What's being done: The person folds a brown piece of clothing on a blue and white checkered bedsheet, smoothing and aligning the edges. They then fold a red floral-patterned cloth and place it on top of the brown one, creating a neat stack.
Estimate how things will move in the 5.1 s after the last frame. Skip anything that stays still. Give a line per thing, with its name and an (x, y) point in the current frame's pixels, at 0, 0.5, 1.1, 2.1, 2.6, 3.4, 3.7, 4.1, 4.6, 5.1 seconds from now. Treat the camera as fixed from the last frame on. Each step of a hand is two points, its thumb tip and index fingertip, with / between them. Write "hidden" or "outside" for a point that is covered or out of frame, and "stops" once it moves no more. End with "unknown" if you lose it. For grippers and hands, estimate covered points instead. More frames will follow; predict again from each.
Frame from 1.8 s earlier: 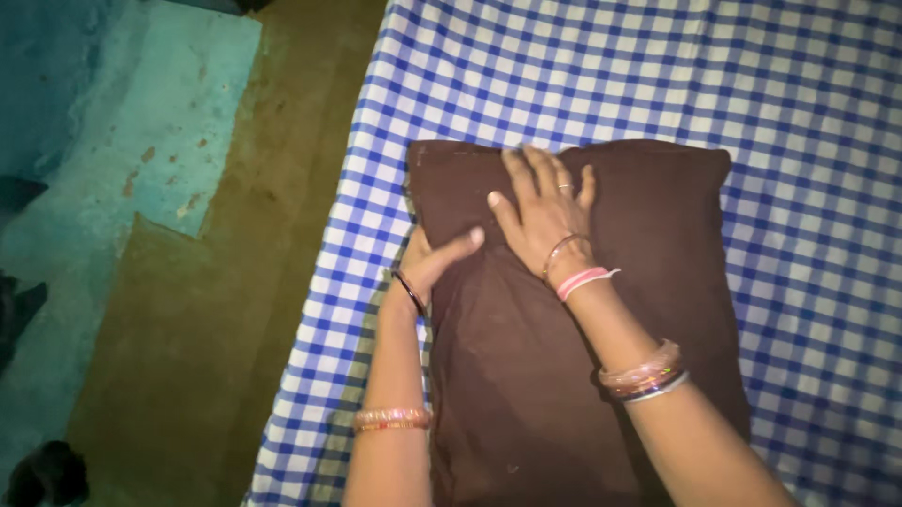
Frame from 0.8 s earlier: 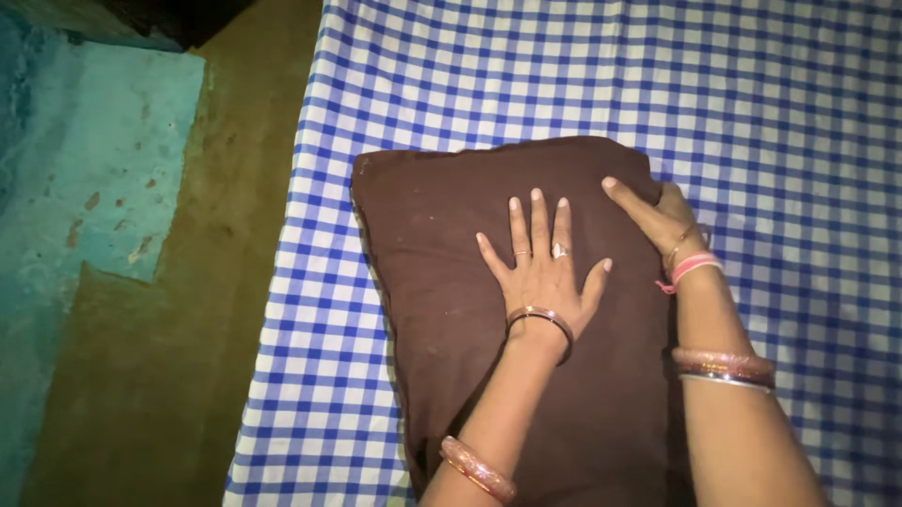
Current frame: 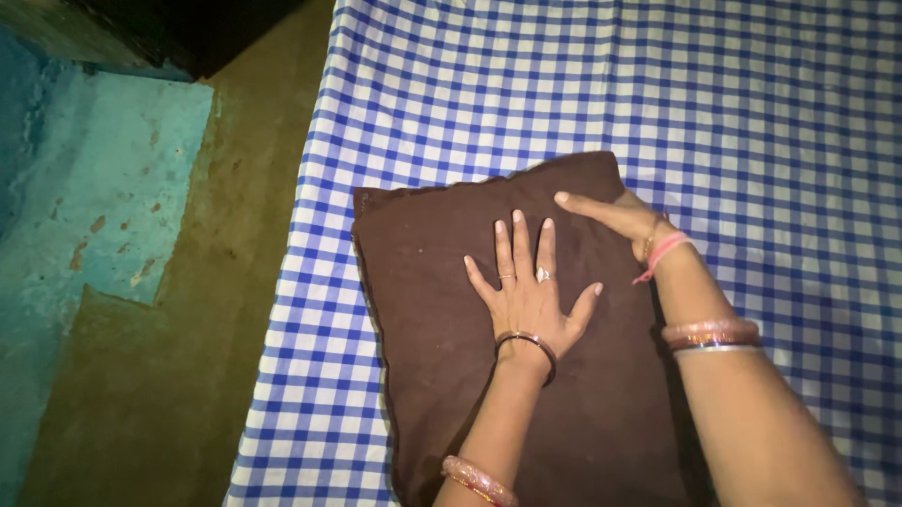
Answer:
brown pillow in cloth cover: (528, 369) (565, 333) (565, 333) (565, 333) (565, 333) (562, 327) (565, 336) (571, 338) (566, 333) (547, 345)
left hand: (598, 289)/(543, 222) (600, 249)/(555, 193) (518, 217)/(462, 174) (569, 483)/(558, 396) (720, 435)/(733, 366) (518, 365)/(466, 353) (442, 371)/(429, 381) (451, 387)/(453, 379) (482, 422)/(461, 406) (403, 384)/(371, 376)
right hand: (569, 203)/(590, 197) (584, 155)/(628, 116) (568, 187)/(575, 153) (627, 421)/(586, 393) (684, 222)/(693, 193) (694, 261)/(673, 277) (677, 266)/(669, 282) (690, 291)/(674, 300) (688, 334)/(715, 337) (514, 263)/(498, 205)

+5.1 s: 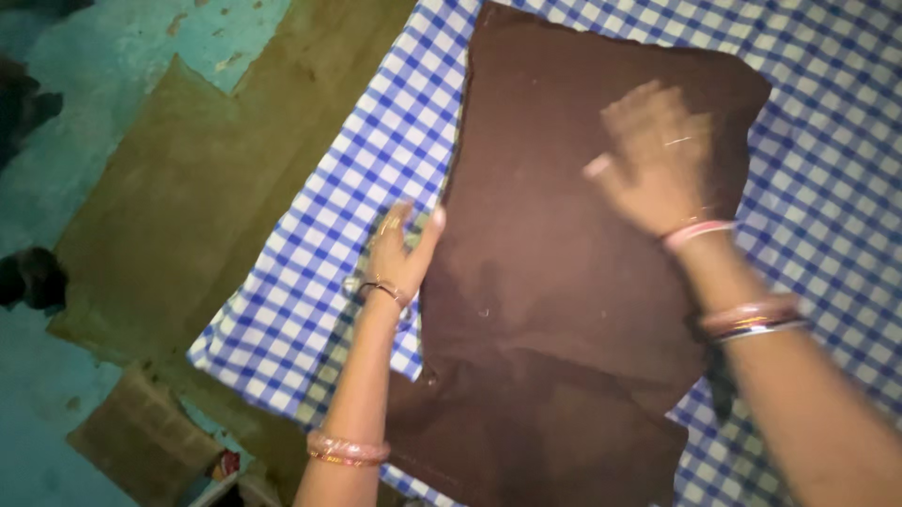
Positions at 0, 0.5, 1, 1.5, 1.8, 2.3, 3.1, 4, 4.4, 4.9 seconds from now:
left hand: (439, 215)/(408, 203) (611, 223)/(638, 162) (619, 143)/(631, 114) (615, 187)/(621, 133) (603, 167)/(602, 123) (592, 191)/(601, 144) (549, 330)/(550, 265) (467, 224)/(431, 191) (573, 152)/(555, 93) (586, 122)/(578, 76)
right hand: (592, 167)/(611, 107) (559, 267)/(546, 234) (554, 250)/(541, 222) (614, 166)/(620, 127) (601, 131)/(605, 95) (594, 170)/(607, 130) (600, 266)/(617, 220) (532, 206)/(535, 168) (596, 128)/(602, 92) (604, 139)/(618, 100)

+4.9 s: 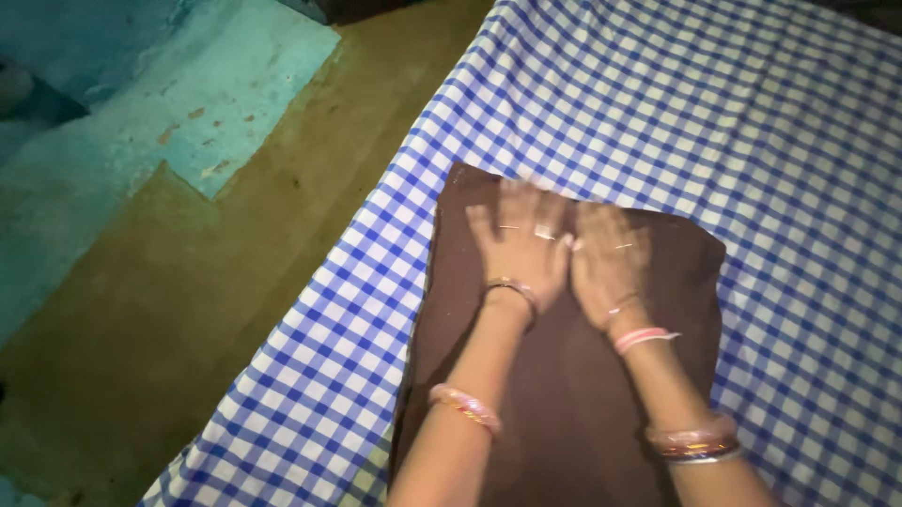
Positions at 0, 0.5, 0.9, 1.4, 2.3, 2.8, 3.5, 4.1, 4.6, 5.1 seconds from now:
brown pillow in cloth cover: (557, 394) (557, 394) (557, 394) (557, 394) (557, 394) (557, 394) (530, 359) (545, 400) (531, 376) (529, 356)
left hand: (558, 231)/(543, 184) (543, 210)/(510, 172) (531, 351)/(505, 284) (676, 398)/(680, 325) outside outside outside outside outside outside/(409, 486)
right hand: (578, 243)/(586, 201) (658, 235)/(668, 212) (577, 355)/(579, 304) outside (643, 449)/(672, 398) outside/(670, 481) outside outside outside outside

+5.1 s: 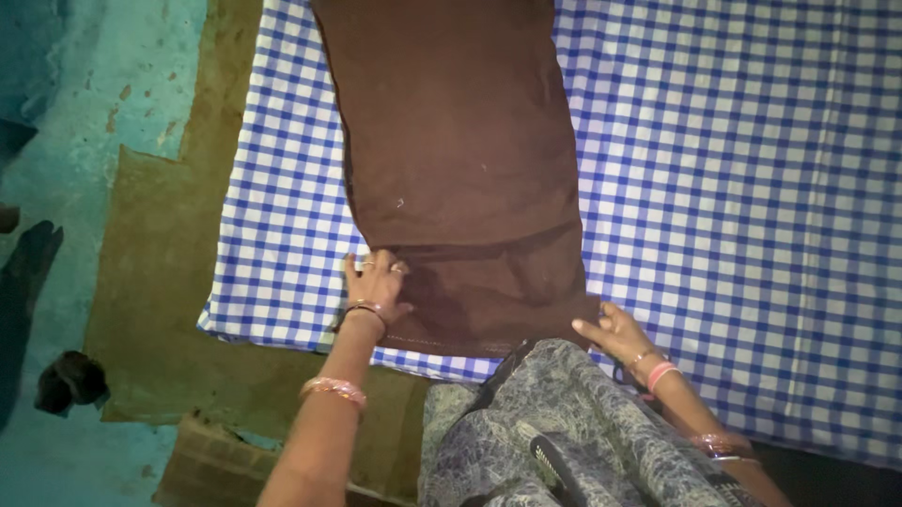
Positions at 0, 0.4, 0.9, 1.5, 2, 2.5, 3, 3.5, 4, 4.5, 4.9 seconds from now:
brown pillow in cloth cover: (458, 141) (456, 143) (429, 141) (439, 140) (450, 135) (435, 150) (442, 146) (427, 141) stops
left hand: (408, 305)/(400, 266) (390, 282)/(376, 279) (323, 307)/(314, 311) (448, 296)/(447, 277) (465, 310)/(465, 313) (555, 361)/(545, 319) (424, 306)/(417, 282) (353, 330)/(358, 296) (450, 298)/(442, 259) (423, 331)/(434, 278) (403, 320)/(432, 276)
right hand: (576, 327)/(581, 310) (549, 289)/(576, 282) (547, 308)/(572, 283) (555, 308)/(580, 285) (567, 328)/(586, 295) (577, 325)/(569, 311) (575, 285)/(597, 248) (586, 304)/(588, 280) (553, 262)/(549, 234) (538, 315)/(516, 258) (549, 293)/(518, 262)

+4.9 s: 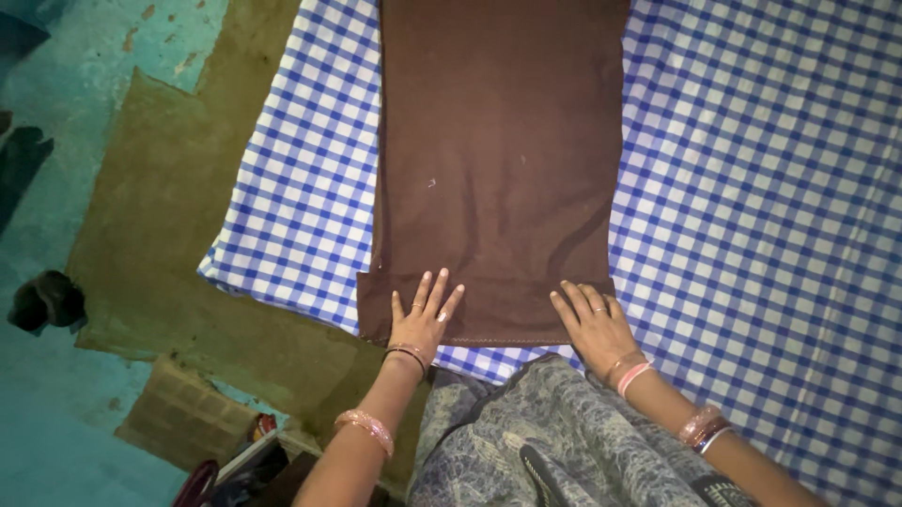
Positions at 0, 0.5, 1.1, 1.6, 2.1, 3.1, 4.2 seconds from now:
brown pillow in cloth cover: (499, 144) (520, 123) (532, 97) (530, 121) (525, 133) (300, 69) (733, 120)
left hand: (422, 323)/(460, 285) (432, 254)/(452, 250) (456, 93)/(459, 87) (448, 109)/(444, 96) (438, 105)/(406, 113) outside outside
right hand: (578, 326)/(555, 289) (606, 273)/(575, 269) (645, 114)/(623, 104) (629, 124)/(629, 115) (625, 85)/(640, 101) (58, 300)/outside unknown

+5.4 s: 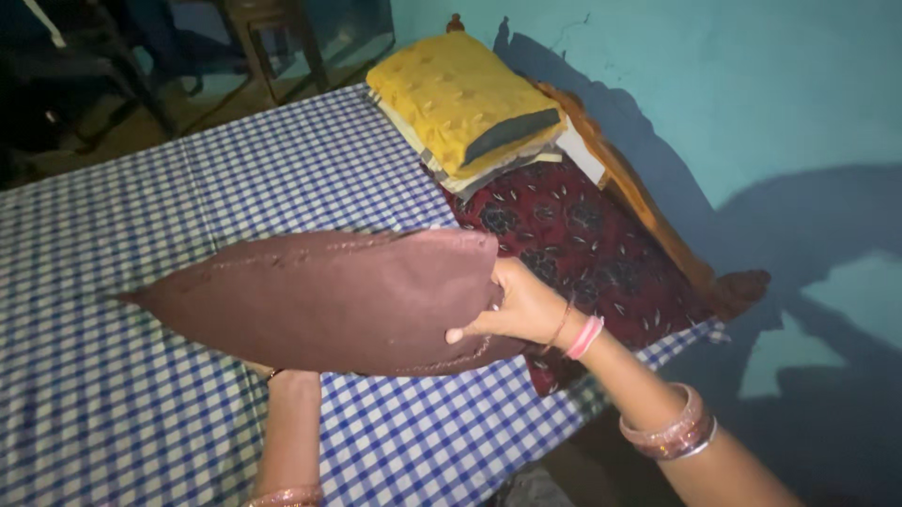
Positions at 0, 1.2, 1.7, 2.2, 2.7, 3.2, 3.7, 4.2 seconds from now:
brown pillow in cloth cover: (352, 303) (418, 213) (429, 251) (417, 212) (417, 214) (401, 198) stops
left hand: (291, 296)/(293, 267) (353, 281)/(350, 258) (345, 257)/(331, 266) (356, 243)/(336, 261) (349, 247)/(328, 247) (421, 223)/(395, 211) (456, 266)/(435, 241) (411, 297)/(386, 276)
right hand: (454, 338)/(440, 281) (492, 247)/(452, 246) (489, 220)/(480, 199) (475, 206)/(486, 201) (464, 209)/(474, 196) (424, 211)/(418, 195) (421, 206)/(419, 192) (446, 249)/(440, 225)

